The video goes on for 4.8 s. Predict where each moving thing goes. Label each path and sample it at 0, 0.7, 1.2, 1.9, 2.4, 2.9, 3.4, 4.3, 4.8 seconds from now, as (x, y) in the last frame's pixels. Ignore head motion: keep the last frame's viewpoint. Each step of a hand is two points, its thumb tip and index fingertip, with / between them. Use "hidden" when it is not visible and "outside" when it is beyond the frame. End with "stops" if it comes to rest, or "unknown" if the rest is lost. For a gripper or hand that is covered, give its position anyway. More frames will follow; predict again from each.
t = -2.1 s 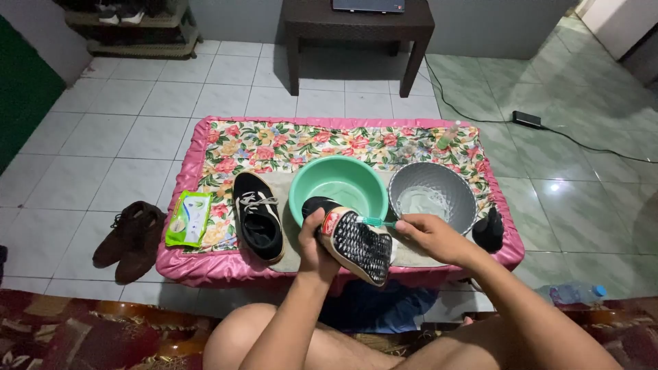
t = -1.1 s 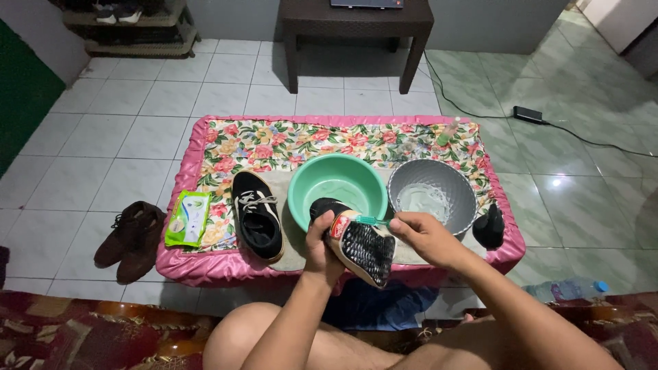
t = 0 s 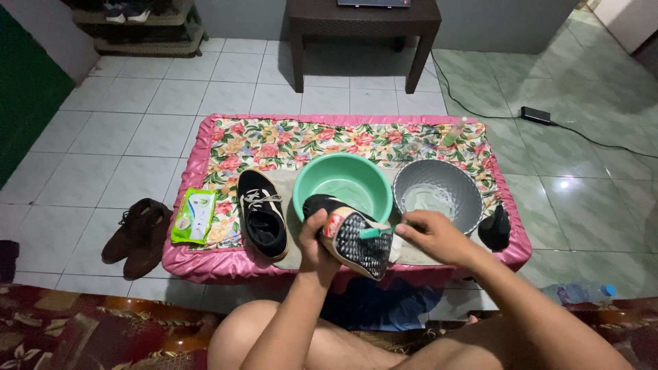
teal toothbrush: (383, 231) (392, 230) (389, 234) (399, 231) (395, 233) (381, 247) (389, 241) (386, 256) (388, 245)
left hand: (325, 207)/(338, 202) (332, 207)/(335, 191) (329, 208)/(342, 203) (351, 215)/(347, 209) (348, 212)/(342, 208) (345, 207)/(343, 206) (345, 211)/(344, 208) stops
right hand: (397, 227)/(408, 237) (403, 226)/(416, 234) (399, 230)/(413, 239) (404, 226)/(415, 232) (400, 228)/(415, 237) (389, 242)/(410, 242) (397, 238)/(419, 238) (394, 256)/(422, 252) (396, 244)/(410, 248)

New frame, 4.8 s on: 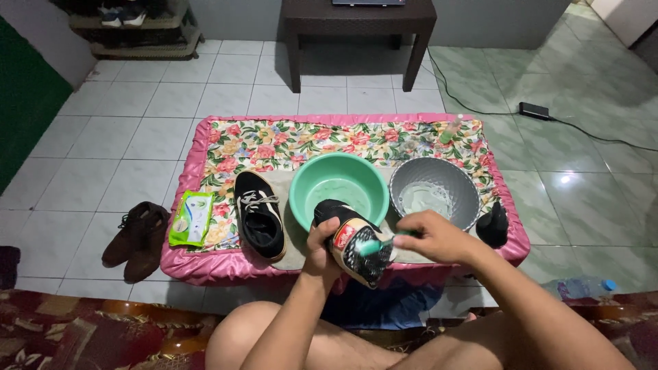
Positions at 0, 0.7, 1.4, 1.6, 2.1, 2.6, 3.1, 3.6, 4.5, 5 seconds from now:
black sneaker with white stripe: (353, 241) (329, 226) (326, 222) (325, 224) (309, 218) (319, 222) (320, 222) (341, 230) (339, 228) (323, 220)
teal toothbrush: (385, 244) (363, 243) (349, 255) (362, 246) (360, 240) (363, 237) (376, 231) (375, 224) (358, 247) (383, 220)
left hand: (338, 215)/(342, 206) (298, 198)/(314, 196) (297, 205)/(318, 195) (283, 211)/(302, 192) (289, 211)/(302, 193) (279, 210)/(304, 194) (280, 207)/(303, 190) (307, 212)/(321, 195) (313, 204)/(334, 192) (266, 202)/(286, 190)
right hand: (392, 243)/(406, 247) (371, 246)/(391, 267) (361, 250)/(376, 270) (371, 245)/(387, 263) (368, 239)/(386, 257) (376, 239)/(388, 258) (388, 231)/(406, 243) (384, 224)/(403, 235) (373, 241)/(398, 248) (399, 223)/(407, 241)

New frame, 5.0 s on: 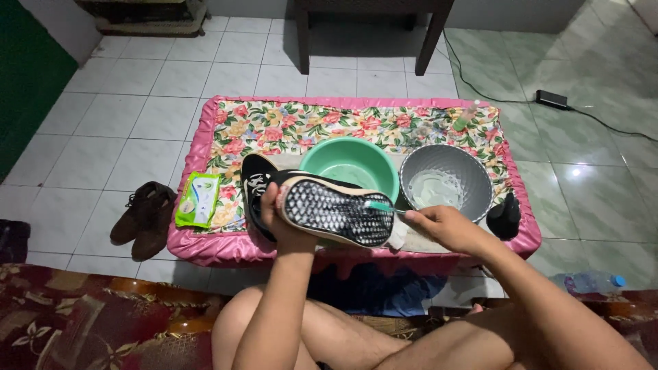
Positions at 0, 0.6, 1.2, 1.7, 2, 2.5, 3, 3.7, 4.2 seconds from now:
black sneaker with white stripe: (331, 208) (327, 208) (277, 196) (277, 199) (285, 195) (321, 196) (314, 200) (322, 202) (321, 203)
teal toothbrush: (393, 210) (392, 214) (392, 184) (370, 194) (391, 171) (361, 214) (366, 218) (369, 217) (360, 220)
left hand: (274, 187)/(295, 176) (270, 187)/(291, 178) (203, 188)/(223, 171) (201, 185)/(224, 170) (215, 188)/(237, 171) (268, 177)/(288, 169) (254, 188)/(273, 175) (273, 189)/(294, 173) (258, 187)/(282, 178)
right hand: (409, 213)/(417, 232) (408, 218)/(429, 234) (395, 190)/(393, 181) (382, 201)/(383, 202) (403, 174)/(410, 175) (379, 213)/(385, 221) (380, 216)/(388, 228) (379, 217)/(393, 232) (371, 219)/(389, 233)

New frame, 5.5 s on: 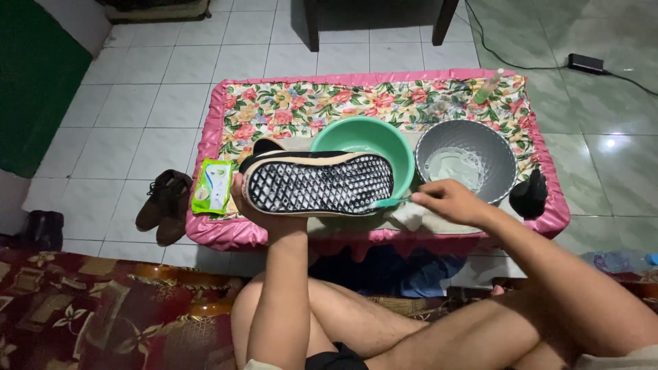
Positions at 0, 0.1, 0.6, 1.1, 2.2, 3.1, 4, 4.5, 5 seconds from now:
black sneaker with white stripe: (318, 183) (315, 183) (313, 184) (327, 191) (343, 213) stops
teal toothbrush: (399, 200) (412, 194) (417, 184) (395, 185) (434, 183) (396, 206) (473, 174) (472, 175) (430, 178)
left hand: (257, 173)/(274, 155) (257, 174)/(274, 154) (258, 182)/(275, 157) (276, 193)/(293, 164) (289, 221)/(320, 245) (305, 220)/(326, 196) (302, 235)/(304, 195) (306, 237)/(305, 198) (310, 236)/(328, 187)
right hand: (412, 198)/(431, 208) (425, 192)/(442, 204) (423, 182)/(437, 199) (406, 179)/(423, 199) (446, 177)/(465, 190) (407, 197)/(422, 212) (487, 182)/(494, 175) (493, 178)/(492, 175) (449, 176)/(455, 182)

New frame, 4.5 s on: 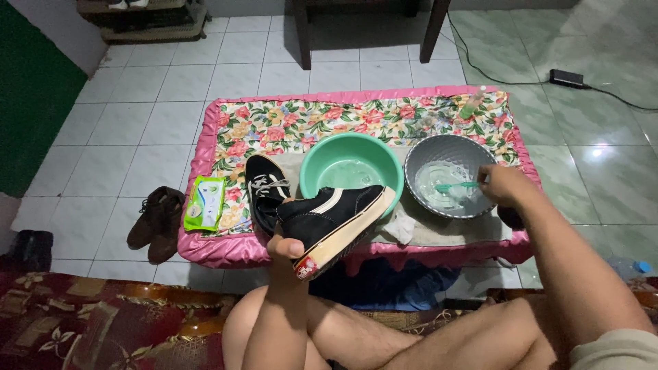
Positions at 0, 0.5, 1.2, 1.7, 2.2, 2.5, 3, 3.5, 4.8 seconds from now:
black sneaker with white stripe: (333, 223) (335, 221) (342, 218) (332, 217) (335, 213) (339, 217) (329, 213) (329, 216) (387, 216)
teal toothbrush: (461, 185) (418, 187) (387, 215) (407, 187) (411, 178) (368, 244) (403, 190) (419, 173) (479, 159)
left hand: (300, 247)/(299, 207) (303, 245)/(321, 197) (304, 247)/(322, 208) (308, 241)/(321, 200) (315, 241)/(315, 194) (319, 250)/(314, 201) (301, 241)/(322, 199) (308, 253)/(298, 247) (320, 237)/(342, 213)
right hand: (480, 187)/(480, 184) (436, 185)/(442, 191) (401, 207)/(406, 215) (425, 188)/(428, 194) (429, 180)/(434, 191) (383, 234)/(391, 239) (417, 189)/(420, 198) (436, 176)/(440, 187) (480, 196)/(479, 185)

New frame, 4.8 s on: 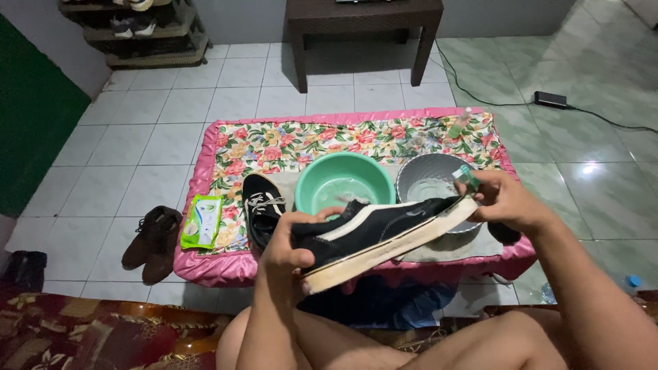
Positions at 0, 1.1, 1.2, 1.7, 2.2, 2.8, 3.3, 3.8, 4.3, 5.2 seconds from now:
black sneaker with white stripe: (378, 236) (360, 196) (350, 187) (348, 180) (387, 209) (383, 206) (377, 198) (387, 212) (389, 217) (374, 204)
teal toothbrush: (466, 180) (448, 197) (446, 195) (450, 169) (442, 180) (437, 176) (404, 236) (432, 198) (458, 160) (407, 212)
left hand: (311, 258)/(334, 234) (355, 214)/(348, 227) (342, 204)/(345, 214) (342, 212)/(337, 223) (374, 230)/(354, 245) (373, 225)/(356, 242) (368, 218)/(356, 236) (378, 232)/(353, 247) (379, 236)/(346, 245) (366, 220)/(350, 238)
right hand: (469, 216)/(467, 205) (470, 207)/(457, 194) (466, 210)/(453, 193) (465, 169)/(473, 173) (458, 177)/(478, 181) (451, 175)/(471, 189) (413, 230)/(440, 222) (443, 196)/(467, 194) (472, 162)/(498, 182) (419, 209)/(439, 211)

